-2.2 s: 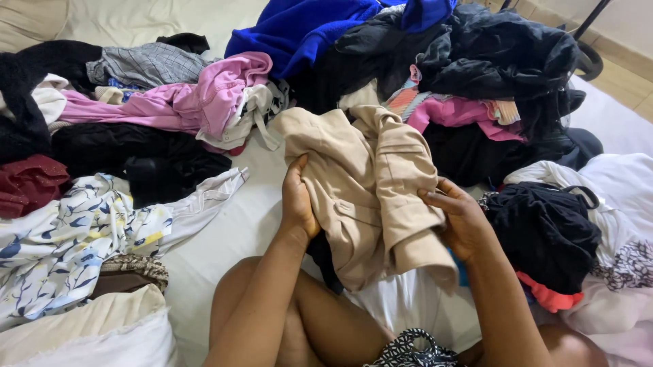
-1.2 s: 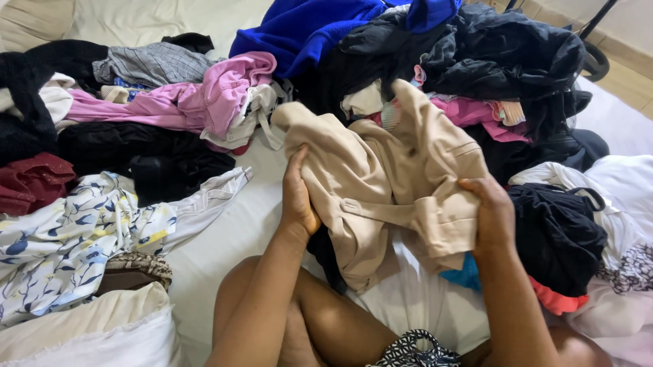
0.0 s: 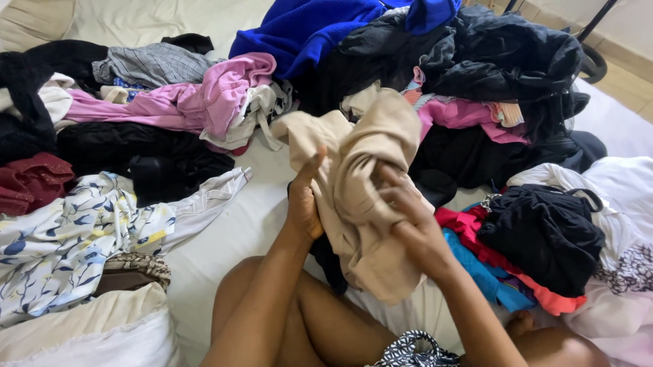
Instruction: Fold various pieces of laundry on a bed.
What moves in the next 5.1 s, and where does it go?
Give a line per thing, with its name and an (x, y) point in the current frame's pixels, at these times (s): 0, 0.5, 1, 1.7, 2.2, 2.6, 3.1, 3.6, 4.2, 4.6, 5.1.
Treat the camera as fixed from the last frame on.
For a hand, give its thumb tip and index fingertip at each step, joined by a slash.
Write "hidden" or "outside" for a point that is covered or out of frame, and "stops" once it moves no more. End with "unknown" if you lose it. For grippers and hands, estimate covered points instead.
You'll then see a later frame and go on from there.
beige shorts: (362, 194) (362, 188) (367, 195) (370, 194) (377, 197) (371, 192) (359, 200) (366, 199) (374, 207) (387, 204) (423, 181)
left hand: (317, 153)/(342, 147) (340, 181)/(350, 164) (325, 183)/(331, 184) (326, 183)/(339, 178) (338, 193)/(359, 183) (328, 172)/(343, 166) (321, 163)/(326, 165) (351, 166)/(347, 143) (349, 168)/(348, 155) (342, 146)/(331, 139) (337, 155)/(351, 202)
right hand: (394, 229)/(378, 198) (368, 223)/(355, 203) (414, 181)/(420, 163) (419, 174)/(422, 160) (445, 164)/(437, 148) (383, 188)/(429, 138) (389, 175)/(400, 145) (383, 184)/(409, 130) (406, 169)/(413, 154) (429, 151)/(425, 148) (485, 147)/(486, 150)

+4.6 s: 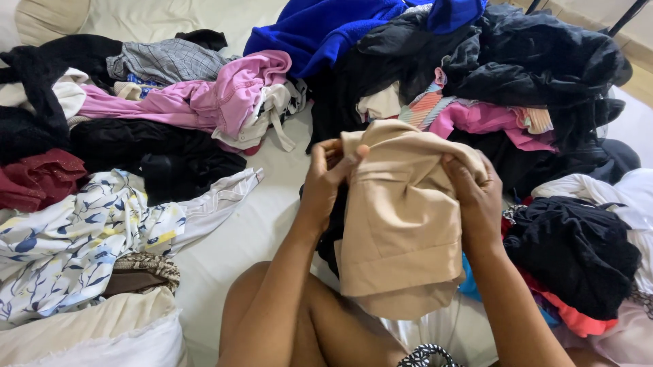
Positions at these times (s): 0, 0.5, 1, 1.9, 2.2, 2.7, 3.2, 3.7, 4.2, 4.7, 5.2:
beige shorts: (403, 212) (442, 190) (467, 169) (420, 186) (401, 188) (370, 182) (358, 193) (348, 204) (344, 219) (344, 219) (344, 224)
left hand: (357, 150)/(346, 142) (353, 160)/(365, 210) (348, 157)/(395, 222) (366, 177)/(392, 174) (355, 177)/(372, 167) (348, 161)/(355, 147) (354, 169)/(350, 161) (342, 170)/(312, 117) (380, 214)/(346, 144) (354, 246)/(348, 150) (349, 245)/(347, 159)
right hand: (449, 159)/(445, 155) (513, 157)/(513, 160) (539, 155)/(551, 155) (475, 187)/(461, 172) (457, 199)/(447, 184) (421, 187)/(408, 176) (402, 192)/(421, 175) (323, 222)/(347, 164) (317, 233)/(344, 168) (323, 237)/(349, 172) (325, 238)/(350, 175)

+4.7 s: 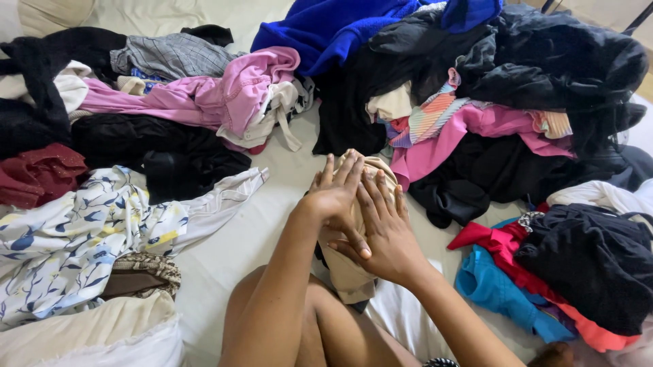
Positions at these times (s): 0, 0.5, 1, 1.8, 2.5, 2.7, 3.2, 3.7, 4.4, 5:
beige shorts: (353, 226) (352, 231) (359, 224) (372, 215) (377, 213) (375, 213) (373, 214) (371, 215) (368, 224) (366, 234)
left hand: (362, 254)/(358, 154) (358, 253)/(356, 163) (356, 246)/(357, 160) (377, 244)/(359, 155) (378, 250)/(368, 148) (376, 246)/(371, 149) (382, 236)/(381, 153) (385, 232)/(382, 154) (380, 181)/(367, 167) (366, 186)/(355, 185)
right hand: (331, 245)/(360, 179) (334, 246)/(361, 182) (350, 276)/(361, 205) (402, 255)/(371, 204) (397, 256)/(404, 191) (374, 259)/(380, 202) (371, 255)/(380, 198) (374, 252)/(380, 196) (372, 257)/(373, 203) (373, 268)/(365, 213)

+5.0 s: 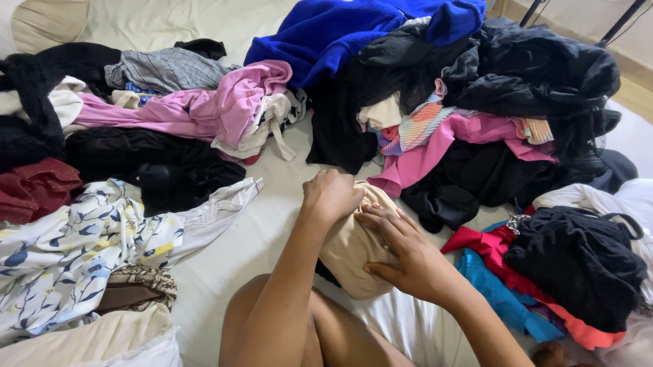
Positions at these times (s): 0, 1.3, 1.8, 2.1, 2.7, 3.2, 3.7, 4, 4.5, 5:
left hand: (359, 190)/(347, 189) (364, 186)/(348, 167) (356, 166)/(349, 156) (343, 157)/(341, 149) (348, 175)/(339, 173) (348, 178)/(340, 177) (346, 163)/(339, 158) (338, 156)/(335, 153) (330, 158)/(330, 155) (286, 142)/(287, 130)
right hand: (367, 268)/(358, 216) (349, 263)/(365, 199) (352, 252)/(372, 191) (348, 251)/(364, 192) (344, 250)/(356, 199) (345, 252)/(355, 201) (344, 250)/(351, 199) (340, 244)/(344, 198) (342, 230)/(343, 187) (303, 163)/(300, 134)

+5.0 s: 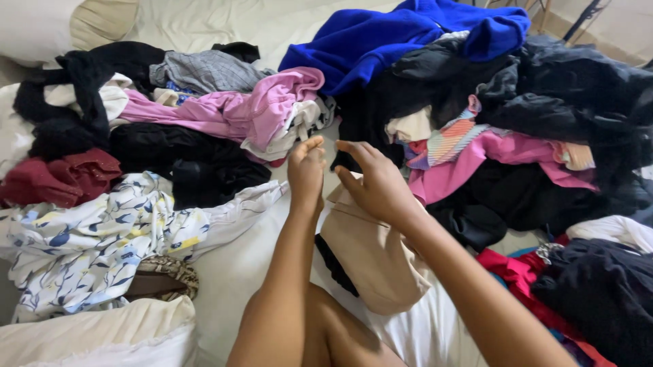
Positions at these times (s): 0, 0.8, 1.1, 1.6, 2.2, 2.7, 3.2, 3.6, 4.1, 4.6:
white garment with black label: (296, 126) (284, 125) (286, 128) (295, 137) (370, 104) (416, 142) (421, 152) (424, 144) (420, 148) (417, 184)
left hand: (321, 149)/(322, 138) (286, 149)/(288, 136) (285, 149)/(287, 138) (275, 140)/(294, 148) (308, 125)/(313, 123) (336, 122)/(347, 116) (330, 122)/(343, 124) (366, 149)/(335, 102) (390, 164)/(332, 99) (387, 151)/(385, 114)
right hand: (339, 173)/(338, 144) (297, 121)/(301, 91) (298, 123)/(300, 109) (323, 118)/(319, 121) (439, 80)/(423, 76) (506, 153)/(489, 130) (512, 171)/(499, 151) (523, 170)/(510, 155) (529, 175)/(509, 165) (473, 191)/(435, 188)

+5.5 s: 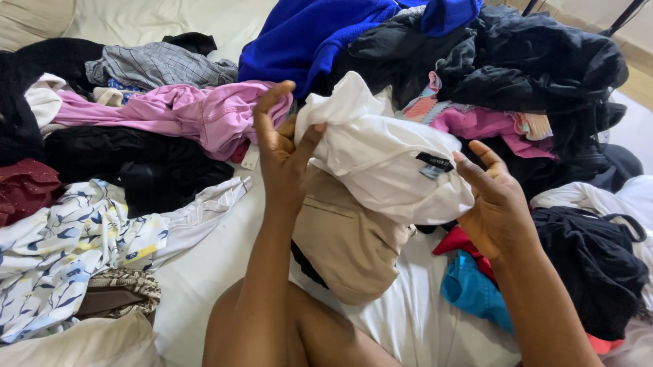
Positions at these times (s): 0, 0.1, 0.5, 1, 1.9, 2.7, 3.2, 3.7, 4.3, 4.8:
white garment with black label: (383, 158) (383, 159) (377, 161) (391, 156) (368, 176) (398, 164) (398, 146) (382, 160) (370, 185) (364, 174)
left hand: (321, 124)/(282, 84) (321, 124)/(276, 83) (322, 125)/(328, 117) (337, 156)/(330, 126) (337, 148)/(326, 151) (396, 225)/(396, 145) (349, 139)/(352, 150) (391, 187)/(385, 152) (369, 177)/(381, 166) (351, 171)/(370, 171)
right hand: (465, 160)/(467, 140) (464, 158)/(467, 136) (406, 208)/(426, 146) (443, 171)/(446, 157) (412, 176)/(399, 175) (419, 166)/(414, 151) (452, 152)/(431, 132) (428, 163)/(404, 150) (402, 194)/(388, 167) (413, 180)/(402, 170)

